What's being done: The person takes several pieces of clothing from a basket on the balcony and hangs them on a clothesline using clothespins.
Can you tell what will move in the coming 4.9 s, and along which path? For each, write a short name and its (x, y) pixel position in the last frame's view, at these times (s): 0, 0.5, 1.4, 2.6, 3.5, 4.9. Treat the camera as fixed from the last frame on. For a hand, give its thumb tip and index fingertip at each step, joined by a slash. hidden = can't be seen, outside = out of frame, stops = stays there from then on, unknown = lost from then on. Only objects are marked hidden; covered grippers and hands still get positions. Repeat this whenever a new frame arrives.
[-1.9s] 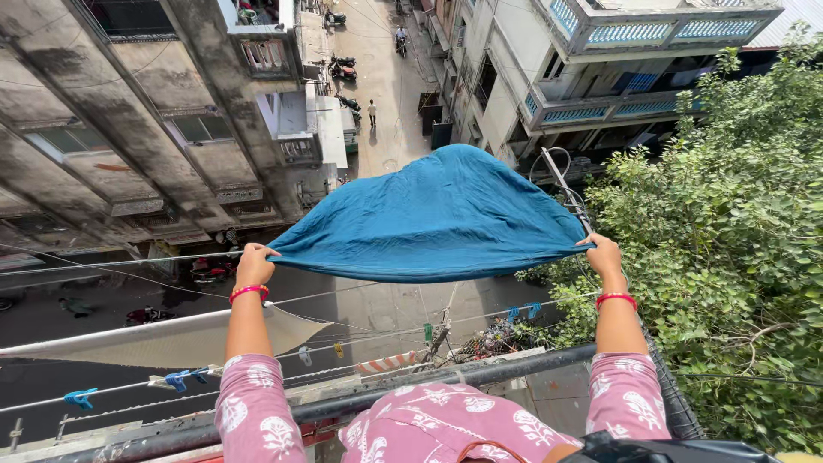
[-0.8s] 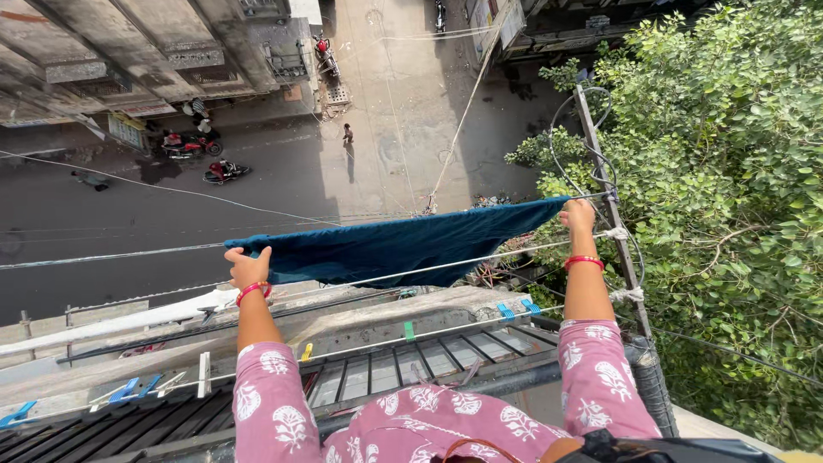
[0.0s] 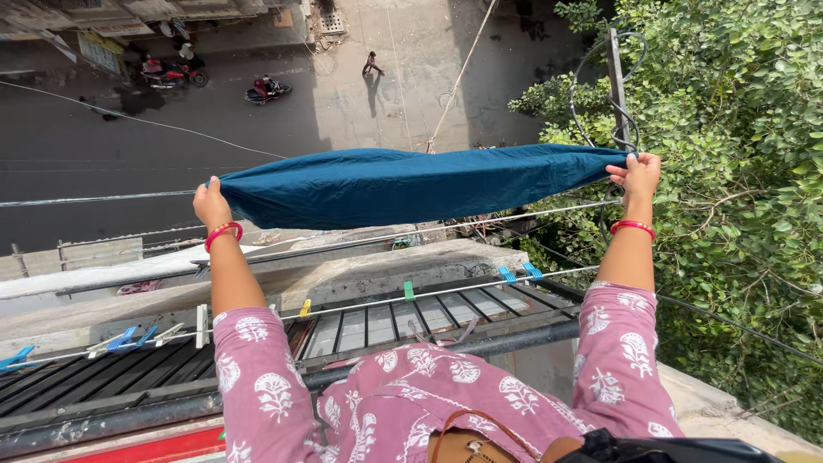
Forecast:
teal cloth: (418, 184) (409, 170) (449, 159) (470, 136) (463, 139) (440, 163)
white clothespin: (202, 325) (202, 325) (202, 325) (256, 247) (244, 241) (235, 275)
left hand: (211, 171)/(218, 181) (222, 181)/(222, 184) (206, 188)/(188, 182) (266, 247)/(278, 241) (265, 228)/(270, 239) (234, 272)/(235, 271)
right hand: (633, 146)/(637, 145) (597, 159)/(593, 139) (630, 146)/(646, 123) (647, 132)/(667, 102) (644, 137)/(665, 104) (606, 162)/(620, 134)

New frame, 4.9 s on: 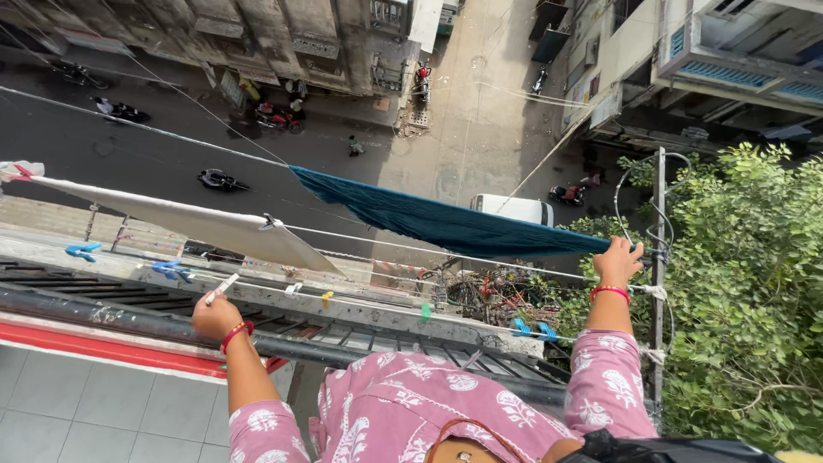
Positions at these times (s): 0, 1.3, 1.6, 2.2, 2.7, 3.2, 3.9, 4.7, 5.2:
teal cloth: (444, 224) (431, 232) (442, 223) (437, 214) (438, 219) (435, 213) (447, 205) stops
white clothespin: (222, 288) (585, 209) (608, 207) (623, 201) (723, 248) stops
white clothespin: hidden hidden hidden hidden hidden hidden (139, 265) (139, 265) (113, 222)
left hand: (213, 289)/(214, 289) (549, 218)/(549, 210) (563, 219)/(564, 211) (562, 230)/(567, 190) (404, 244)/(405, 218) (292, 244)/(288, 227) (281, 250)/(278, 239) (310, 258)/(306, 253) (294, 277)/(293, 271)
right hand: (599, 252)/(614, 230) (591, 232)/(600, 198) (589, 229)/(601, 194) (583, 229)/(591, 195) (573, 228)/(577, 211) (618, 253)/(644, 224) (519, 220)/(525, 199) (344, 210)/(365, 213) (307, 208)/(313, 220)

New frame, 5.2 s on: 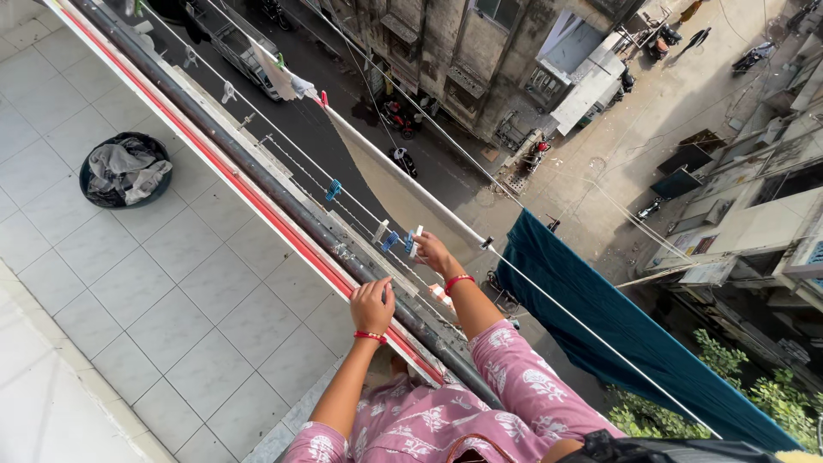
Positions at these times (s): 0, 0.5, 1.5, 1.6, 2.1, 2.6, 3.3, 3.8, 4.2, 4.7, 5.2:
teal cloth: (611, 328) (611, 328) (620, 345) (618, 348) (610, 359) (615, 364) (618, 367) (618, 372) (612, 369) (607, 366) (603, 368)
white clothespin: (415, 240) (476, 233) (608, 249) (609, 248) (598, 226) (549, 215) (542, 211) (537, 214) (530, 214) (522, 214) (509, 222)
left hand: (388, 285)/(389, 278) (390, 249)/(391, 241) (495, 220)/(484, 220) (495, 217)/(486, 217) (480, 236)/(489, 230) (475, 231)/(479, 231) (475, 232)/(476, 230) (475, 231)/(478, 231) (473, 230)/(475, 229) stops
right hand: (417, 226)/(410, 235) (409, 244)/(410, 243) (520, 281)/(523, 273) (519, 278)/(523, 271) (509, 253)/(516, 246) (488, 236)/(491, 233) (481, 237)/(493, 227) (484, 236)/(492, 232) (483, 235)/(490, 232) (490, 227)/(490, 228) (471, 243)/(486, 225)

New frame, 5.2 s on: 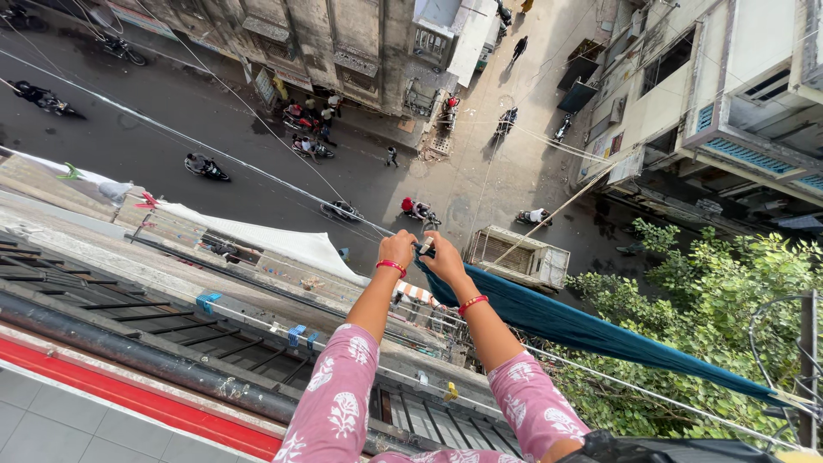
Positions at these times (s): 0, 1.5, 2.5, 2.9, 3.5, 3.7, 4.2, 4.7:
teal cloth: (589, 329) (625, 363) (625, 363) hidden hidden hidden hidden hidden
white clothespin: (426, 246) (491, 268) (491, 268) hidden hidden hidden hidden hidden
left hand: (414, 245)/(415, 243) (356, 457)/(352, 449) outside outside outside outside outside/(216, 459) outside
right hand: (421, 258)/(427, 233) (450, 357)/(450, 352) outside (517, 412)/(512, 408) (315, 399)/(311, 397) (292, 391)/(288, 386) (263, 402)/(259, 397) (242, 382)/(241, 381)

